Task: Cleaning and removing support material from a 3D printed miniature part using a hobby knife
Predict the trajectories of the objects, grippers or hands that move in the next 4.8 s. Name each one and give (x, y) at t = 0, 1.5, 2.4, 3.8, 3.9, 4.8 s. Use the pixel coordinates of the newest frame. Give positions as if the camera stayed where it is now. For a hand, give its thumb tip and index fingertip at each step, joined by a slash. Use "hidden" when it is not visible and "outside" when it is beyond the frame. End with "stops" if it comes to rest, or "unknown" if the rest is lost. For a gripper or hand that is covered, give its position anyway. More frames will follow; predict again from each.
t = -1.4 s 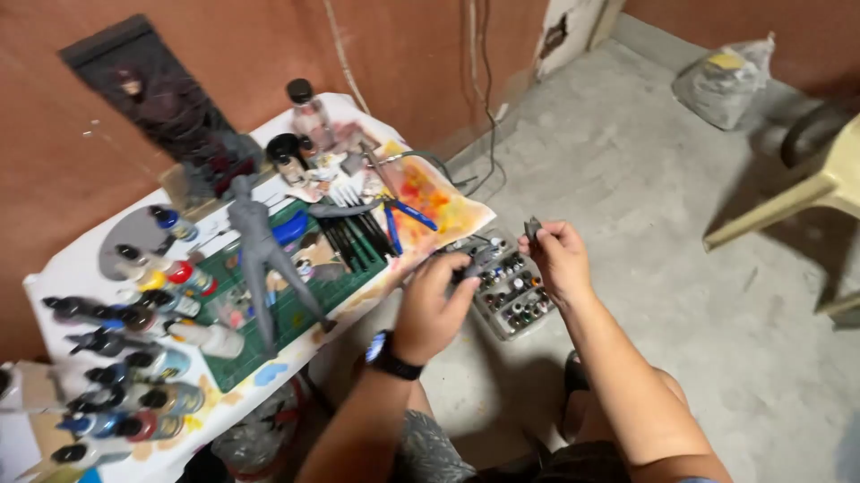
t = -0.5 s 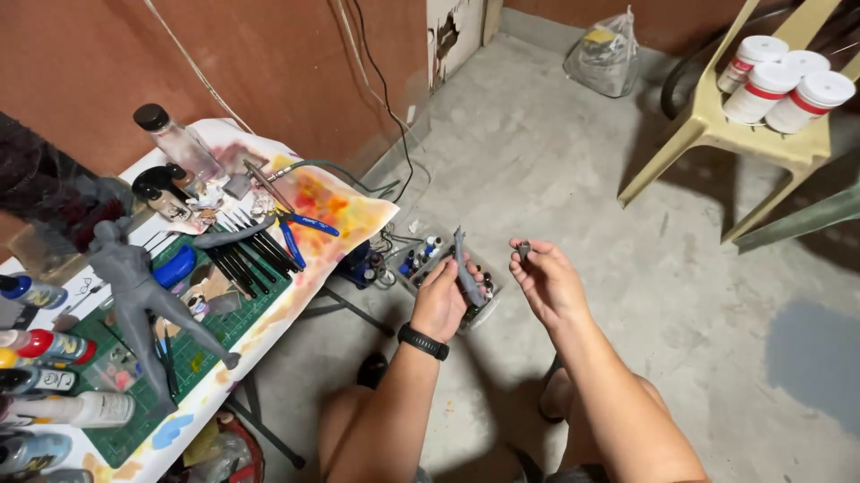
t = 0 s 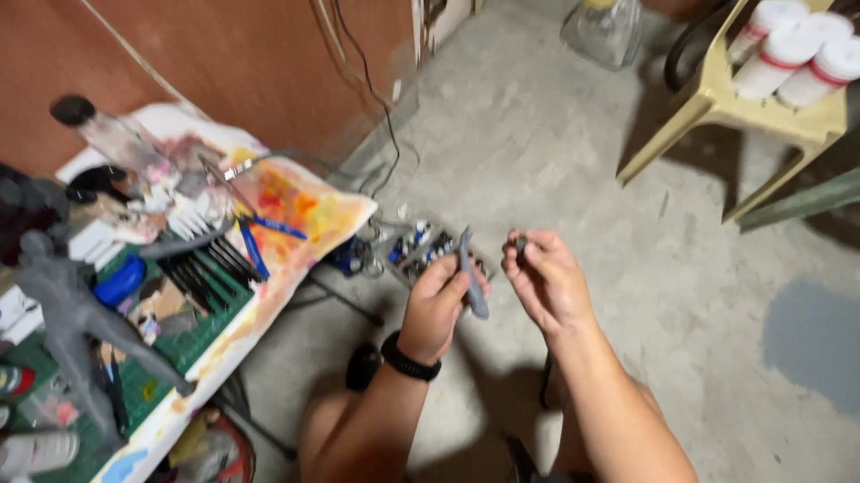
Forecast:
gray 3D printed figure arm: (472, 278) (463, 275) (404, 268) (433, 282) stops
small folded dark sandpaper piece: (520, 246) (516, 258) (441, 278) (459, 292) (464, 296) (466, 303)
left hand: (465, 271)/(474, 263) (473, 288)/(462, 274) (424, 284)/(423, 275) (456, 295)/(451, 296) (462, 300)/(457, 298) (454, 301)/(453, 291)
right hand: (527, 248)/(526, 241) (524, 259)/(510, 242) (444, 284)/(442, 266) (461, 304)/(458, 284) (478, 287)/(467, 284) (462, 293)/(461, 291)

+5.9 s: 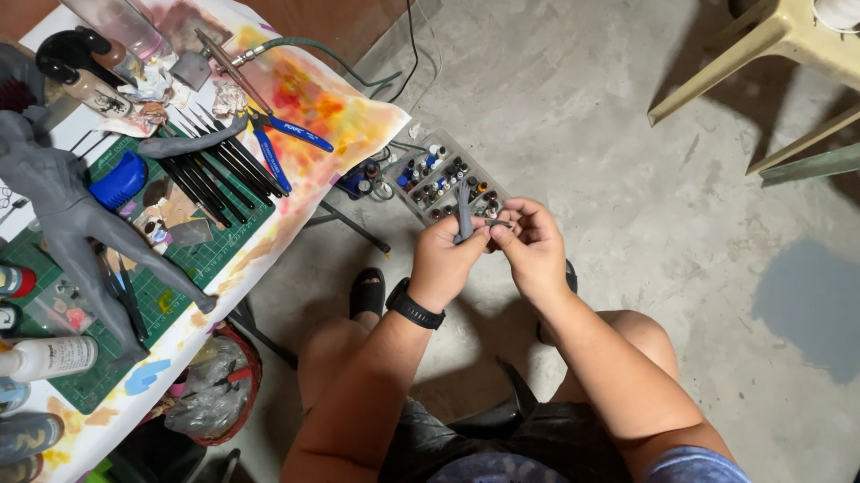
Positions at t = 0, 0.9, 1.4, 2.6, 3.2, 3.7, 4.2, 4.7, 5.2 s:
gray 3D printed figure arm: (464, 215) (507, 236) (506, 247) (505, 248) (505, 248) (499, 247) (499, 248) (507, 242) (501, 251)
small folded dark sandpaper piece: (499, 225) (524, 228) (516, 225) (515, 224) (514, 227) (508, 224) (510, 226) (532, 229) (514, 229)
left hand: (492, 230)/(494, 221) (508, 255)/(516, 232) (511, 258)/(516, 235) (508, 261)/(511, 239) (508, 258)/(514, 236) (504, 258)/(505, 237) (502, 259)/(504, 239) (507, 260)/(515, 236) (505, 262)/(508, 241)
right hand: (495, 229)/(506, 203) (533, 226)/(537, 215) (518, 228)/(524, 219) (516, 226)/(520, 220) (519, 229)/(525, 221) (509, 226)/(511, 220) (511, 225)/(515, 219) (537, 226)/(543, 216) (515, 229)/(518, 223)

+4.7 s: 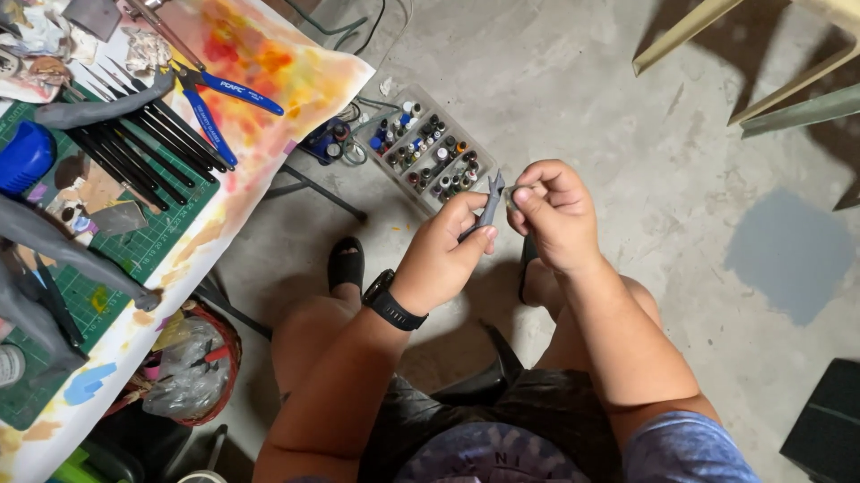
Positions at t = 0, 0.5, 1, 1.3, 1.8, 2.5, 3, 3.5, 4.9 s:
small folded dark sandpaper piece: (515, 195) (495, 195) (495, 194) (492, 191) (500, 191) (498, 190) (496, 193) (516, 190) (498, 199)
right hand: (520, 191)/(526, 180) (496, 195)/(500, 189) (499, 190)/(502, 183) (494, 192)/(496, 185) (504, 186)/(508, 179) (494, 188)/(498, 182) (497, 199)/(503, 190) (524, 181)/(527, 174) (497, 198)/(502, 190)

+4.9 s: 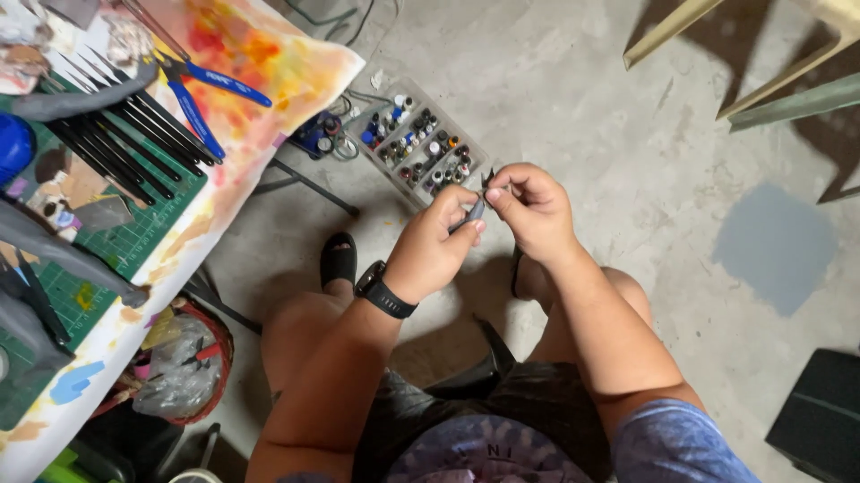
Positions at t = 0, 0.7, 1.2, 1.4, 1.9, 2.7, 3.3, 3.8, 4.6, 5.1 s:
gray 3D printed figure arm: (473, 213) (474, 204) (469, 230) (460, 206) (443, 182) (459, 182) (453, 191) (453, 185) (457, 193) (446, 189)
small folded dark sandpaper piece: (489, 190) (526, 181) (497, 188) (516, 167) (511, 196) (475, 231) (499, 209) (471, 231) (482, 225) (529, 180)
left hand: (478, 224)/(479, 202) (474, 223)/(478, 200) (478, 240)/(478, 215) (464, 218)/(447, 169) (454, 188)/(455, 177) (465, 204)/(460, 199) (460, 198)/(458, 197) (461, 199)/(458, 195) (463, 201)/(463, 193) (454, 196)/(451, 182)
right hand: (488, 189)/(494, 182) (529, 178)/(531, 170) (498, 185)/(499, 182) (521, 166)/(524, 162) (509, 193)/(515, 183) (470, 235)/(474, 229) (494, 212)/(501, 204) (466, 237)/(470, 230) (472, 229)/(478, 221) (534, 175)/(545, 166)

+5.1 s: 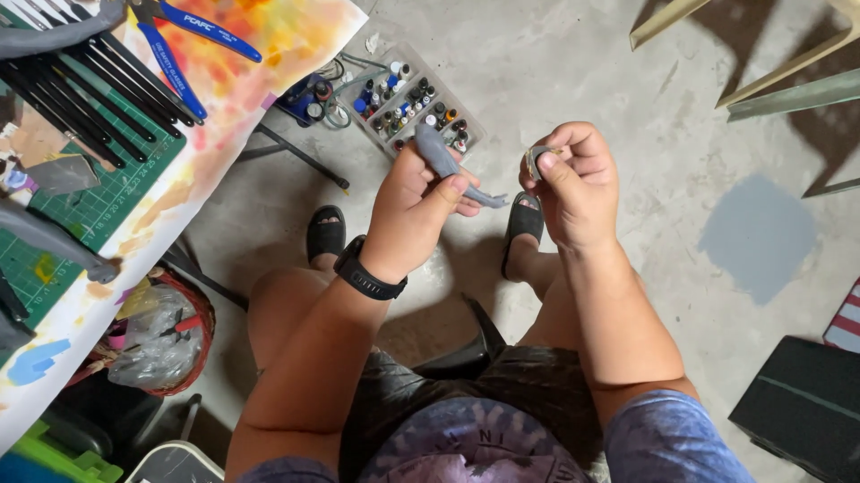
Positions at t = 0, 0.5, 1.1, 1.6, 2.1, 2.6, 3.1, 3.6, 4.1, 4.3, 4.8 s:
gray 3D printed figure arm: (449, 166) (448, 187) (468, 180) (455, 168) (440, 172) (447, 174) (447, 174) (449, 173) (441, 171) stops
small folded dark sandpaper piece: (536, 161) (503, 180) (500, 187) (494, 178) (484, 222) (473, 221) (474, 217) (467, 227) (465, 225) stops
left hand: (458, 175)/(455, 160) (475, 188)/(448, 176) (485, 195)/(474, 171) (456, 169)/(467, 174) (437, 173)/(459, 170) (446, 180)/(464, 175) (446, 177)/(463, 173) (448, 175)/(465, 171) (438, 167)/(459, 170) stops
right hand: (543, 156)/(554, 146) (508, 177)/(508, 165) (505, 190)/(504, 175) (500, 180)/(499, 168) (496, 220)/(488, 223) (490, 223)/(473, 227) (490, 218)/(473, 222) (483, 219)/(466, 230) (477, 218)/(468, 228) (479, 221)/(466, 230) (485, 212)/(467, 219)

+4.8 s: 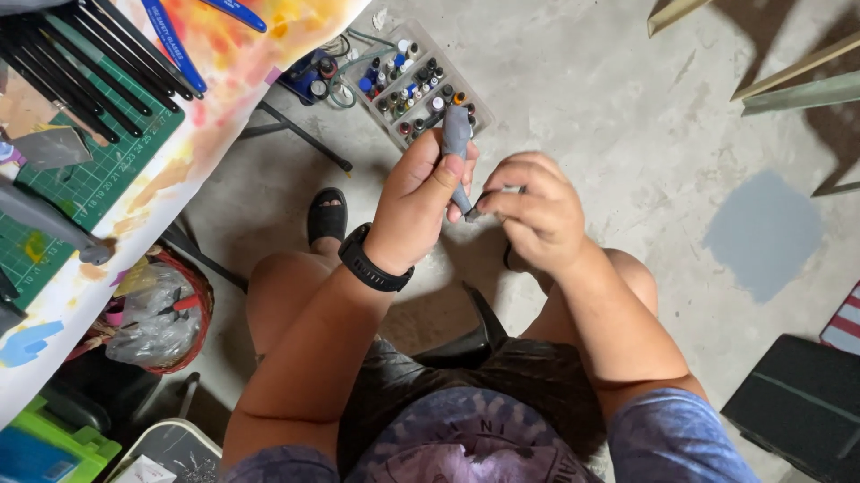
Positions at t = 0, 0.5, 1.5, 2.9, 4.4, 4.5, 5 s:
small folded dark sandpaper piece: (477, 209) (488, 201) (495, 192) (476, 222) (478, 194) (466, 205) (477, 184)
left hand: (455, 154)/(475, 158) (454, 145)/(473, 150) (446, 137)/(468, 146) (455, 146)/(484, 148) (452, 136)/(459, 153) (453, 137)/(457, 157) (445, 134)/(449, 150)
right hand: (500, 203)/(481, 208) (498, 191)/(489, 198) (504, 183)/(495, 187) (492, 209)/(477, 215) (499, 179)/(480, 190) (489, 193)/(467, 203) (501, 172)/(480, 180)

